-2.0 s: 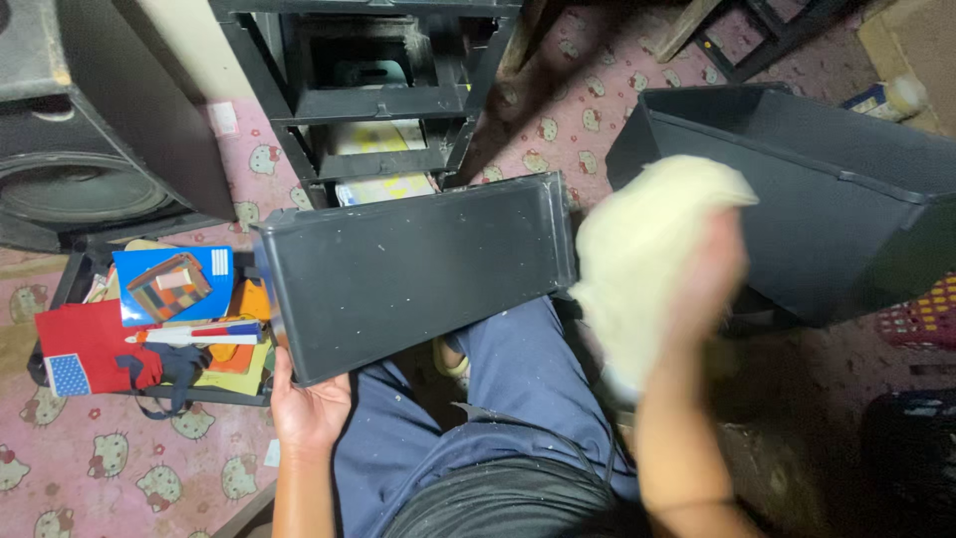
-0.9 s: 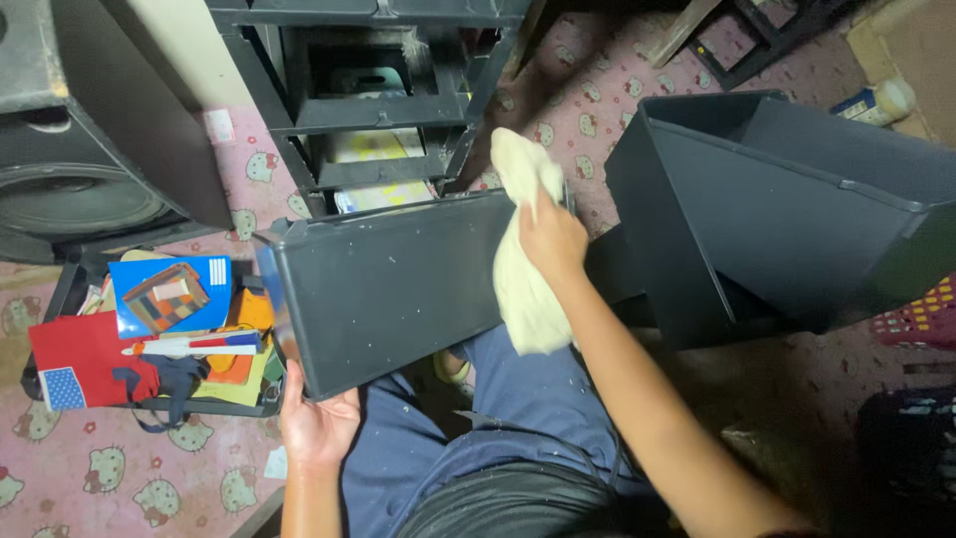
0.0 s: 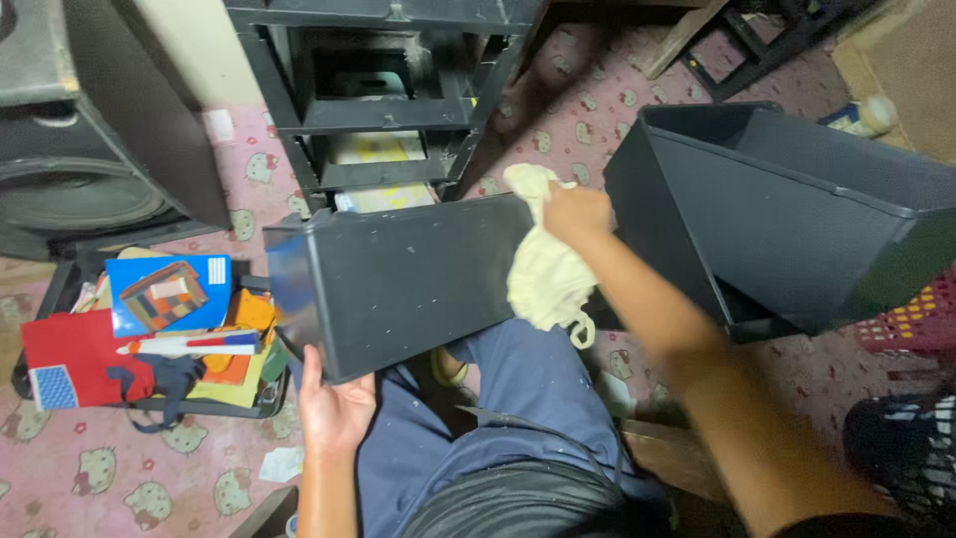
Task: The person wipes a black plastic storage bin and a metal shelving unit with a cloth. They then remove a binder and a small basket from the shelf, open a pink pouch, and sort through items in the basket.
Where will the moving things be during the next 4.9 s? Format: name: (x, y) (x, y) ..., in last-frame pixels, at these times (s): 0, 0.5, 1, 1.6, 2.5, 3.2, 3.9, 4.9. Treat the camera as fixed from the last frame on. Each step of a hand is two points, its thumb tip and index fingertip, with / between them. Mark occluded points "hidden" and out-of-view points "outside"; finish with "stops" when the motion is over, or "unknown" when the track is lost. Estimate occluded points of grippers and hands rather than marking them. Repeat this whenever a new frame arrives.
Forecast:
black plastic drawer bin: (421, 281) (422, 284) (415, 288) (408, 287) (403, 290) stops
cream cloth: (547, 257) (563, 277) (478, 259) (449, 252) (442, 248) (441, 255) (445, 254) (438, 260)
left hand: (304, 348)/(336, 330) (308, 351)/(336, 336) (284, 367)/(324, 357) (505, 305)/(516, 269) (552, 189)/(546, 184) (552, 189)/(544, 191) (555, 221)/(546, 227) (536, 205)/(534, 197)
right hand: (549, 199)/(555, 189) (563, 259)/(571, 256) (548, 237)/(559, 198) (557, 239)/(559, 234) (562, 240)/(561, 230) (556, 246)/(558, 233) (560, 248)/(558, 231) (553, 244)/(554, 232)

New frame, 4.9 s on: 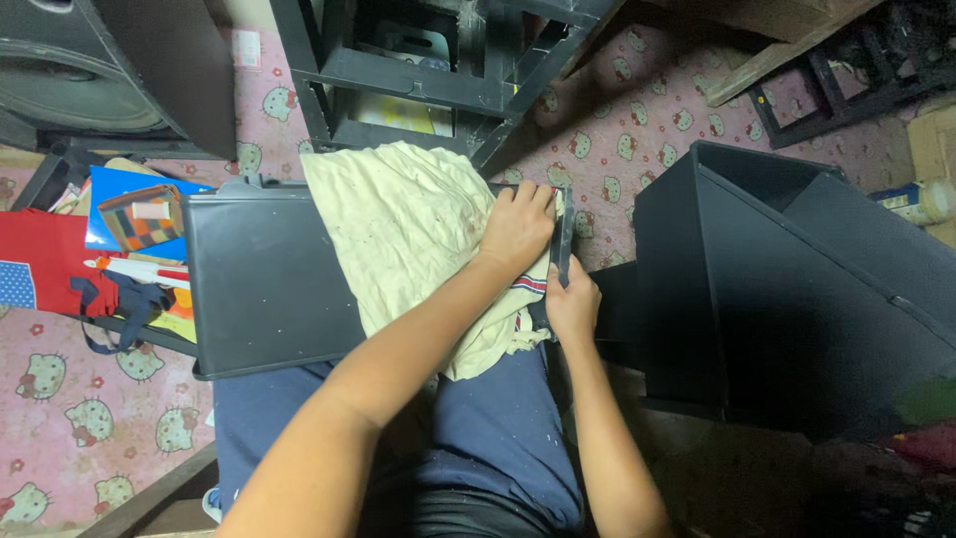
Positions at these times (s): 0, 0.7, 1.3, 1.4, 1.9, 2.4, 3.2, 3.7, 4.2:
black plastic drawer bin: (376, 276) (373, 274) (365, 265) stops
cream cloth: (423, 251) (414, 245) (407, 244) (409, 241) (414, 241) (405, 247) (407, 247) (404, 243) (338, 264)
left hand: (544, 218)/(544, 208) (538, 218)/(546, 198) (536, 200)/(535, 195) (534, 223)/(533, 221) (520, 302)/(514, 299) (524, 301)/(519, 299) (520, 301)/(515, 300) (515, 264)/(512, 259) (387, 187)/(387, 183)
right hand: (552, 264)/(557, 252) (543, 271)/(550, 247) (539, 292)/(532, 246) (537, 292)/(534, 243) (541, 279)/(537, 245) (548, 263)/(537, 246) stops

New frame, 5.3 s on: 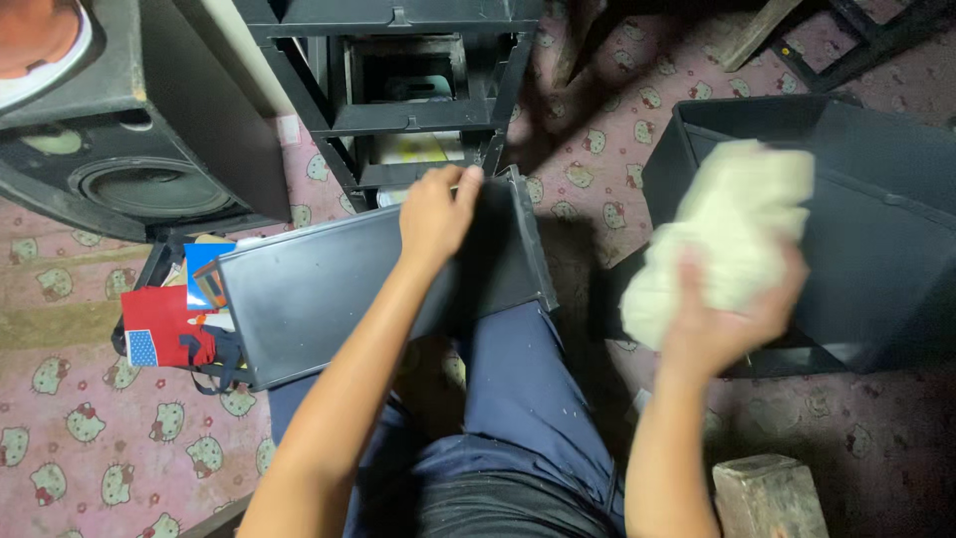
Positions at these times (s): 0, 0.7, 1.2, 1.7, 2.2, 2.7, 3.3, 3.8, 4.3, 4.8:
black plastic drawer bin: (388, 281) (392, 288) (392, 282) (386, 284) (395, 288) (405, 287) (403, 290) (394, 291) (395, 291) (415, 294)
cream cloth: (720, 239) (537, 218) (539, 178) (564, 277) (556, 314) (554, 229) (456, 349) (584, 225) (557, 269) (558, 251)
left hand: (476, 171)/(464, 179) (476, 179)/(452, 207) (480, 178)/(459, 204) (480, 179)/(462, 208) (487, 185)/(470, 211) (497, 189)/(475, 212) (490, 191)/(466, 213) (477, 192)/(458, 214) (479, 193)/(465, 211) (511, 200)/(500, 212)
right hand: (676, 253)/(756, 235) (521, 208)/(547, 178) (516, 141)/(545, 119) (528, 259)/(529, 235) (535, 318)/(522, 294) (525, 235)/(513, 219) (353, 379)/(355, 355) (584, 195)/(601, 191) (516, 291)/(519, 250) (540, 233)/(563, 217)

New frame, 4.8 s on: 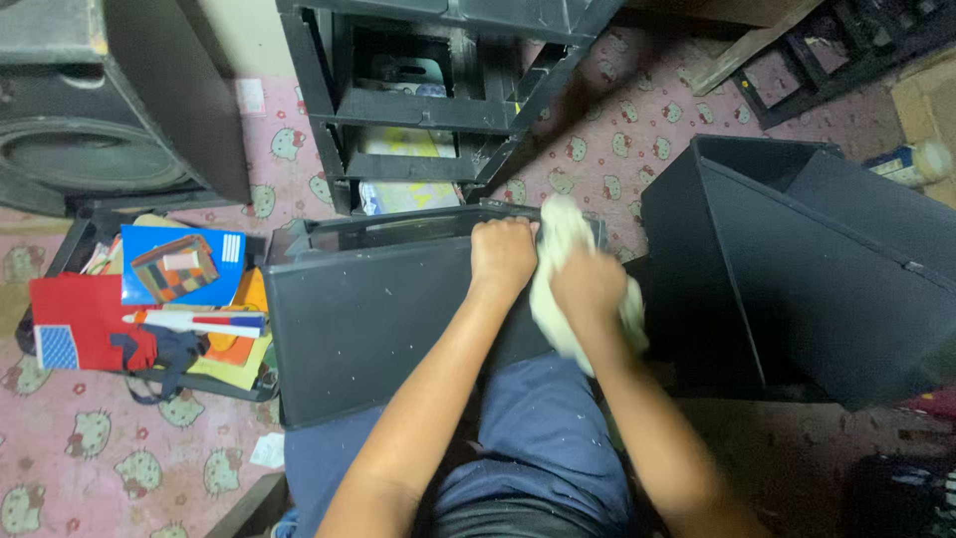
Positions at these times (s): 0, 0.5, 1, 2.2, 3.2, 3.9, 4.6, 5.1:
black plastic drawer bin: (426, 314) (433, 315) (450, 325) (445, 345) (452, 324) (470, 344) (455, 330) (452, 327)
cream cloth: (575, 281) (576, 288) (623, 179) (663, 312) (628, 275) (547, 263) (536, 231) (371, 214)
left hand: (535, 227)/(519, 237) (543, 231)/(526, 239) (571, 293)/(552, 270) (581, 338)/(570, 309) (401, 340)/(383, 322) (393, 351)/(369, 362) (378, 338)/(369, 365) (395, 336)/(382, 361)
right hand: (560, 262)/(582, 248) (559, 265)/(587, 241) (540, 194)/(543, 179) (632, 300)/(635, 282) (614, 264)/(628, 260) (516, 253)/(513, 242) (499, 217)/(495, 212) (341, 207)/(339, 191)

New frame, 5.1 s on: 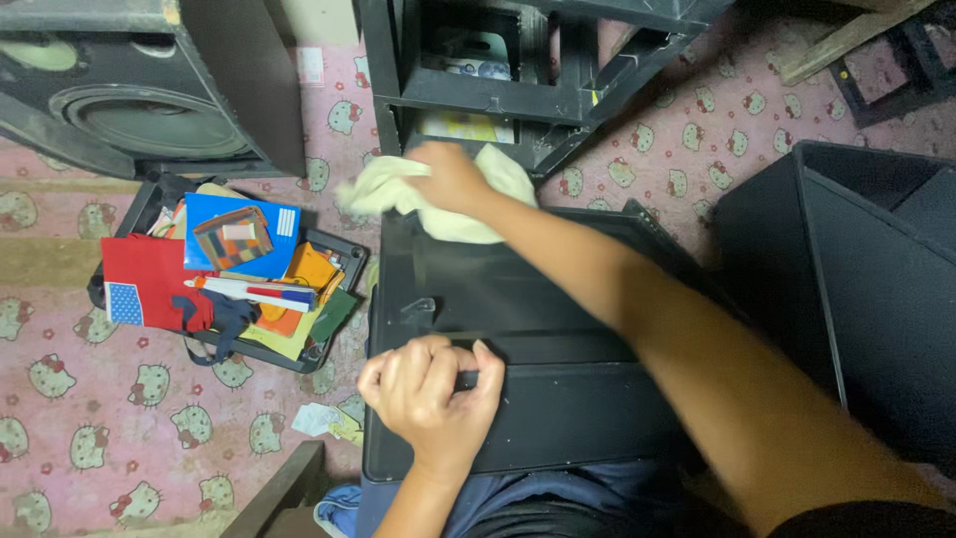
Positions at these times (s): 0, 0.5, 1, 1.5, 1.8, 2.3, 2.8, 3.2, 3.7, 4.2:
black plastic drawer bin: (545, 344) (553, 352) (554, 355) (545, 346) (559, 351) (566, 341) (577, 361) (572, 360) (555, 350) (528, 360)
cream cloth: (441, 194) (507, 239) (639, 204) (720, 291) (610, 201) (621, 201) (630, 216) (513, 313) (656, 295) (397, 228)
left hand: (481, 345)/(468, 373) (463, 352)/(456, 381) (456, 351)/(449, 383) (448, 353)/(444, 387) (465, 350)/(458, 385) (478, 344)/(470, 373) (476, 335)/(464, 360) (469, 389)/(373, 305) (418, 364)/(317, 299) (404, 365)/(378, 344)
right hand: (411, 185)/(410, 168) (468, 237)/(466, 227) (613, 182)/(616, 179) (699, 262)/(703, 252) (596, 187)/(601, 173) (553, 205)/(551, 176) (590, 230)/(593, 204) (491, 359)/(473, 315) (656, 345)/(639, 308) (350, 241)/(352, 211)

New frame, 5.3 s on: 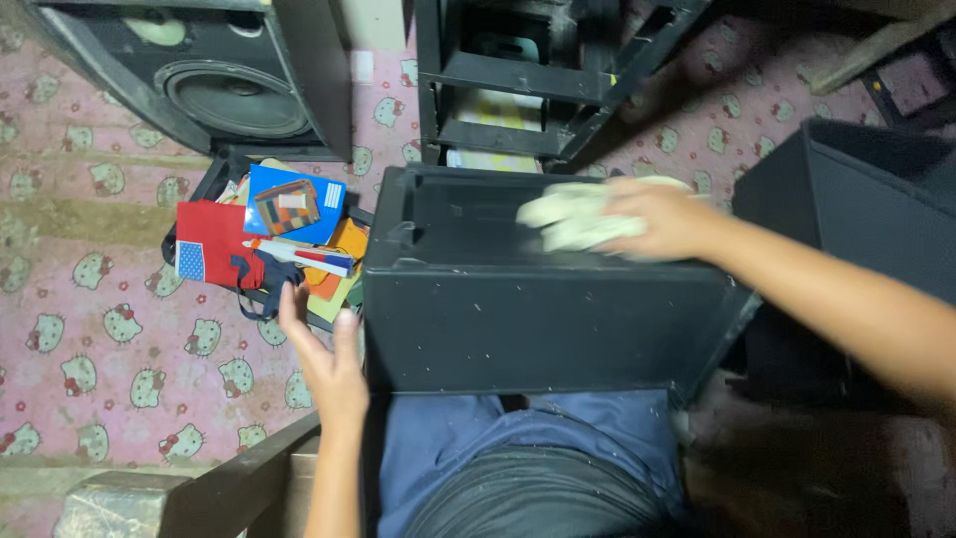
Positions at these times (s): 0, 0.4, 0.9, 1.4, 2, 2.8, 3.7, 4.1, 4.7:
black plastic drawer bin: (545, 284) (553, 305) (526, 292) (540, 293) (555, 279) (547, 183) (523, 211) (531, 212) (531, 207)
cream cloth: (590, 217) (494, 228) (734, 195) hidden hidden (518, 320) (585, 213) (464, 184) (397, 223)
left hand: (347, 316)/(290, 288) (368, 334)/(368, 309) (372, 296)/(387, 307) (743, 326)/(690, 266) (797, 343)/(739, 303) (406, 295)/(441, 287) (470, 273)/(476, 270) (477, 276)/(478, 274) (469, 275)/(475, 270)
right hand: (602, 254)/(599, 220) (445, 257)/(459, 239) (755, 166)/(801, 178) (758, 220)/(703, 218) (758, 327)/(709, 286) (547, 259)/(533, 267) (557, 218)/(586, 211) (474, 186)/(487, 159) (402, 242)/(395, 208)

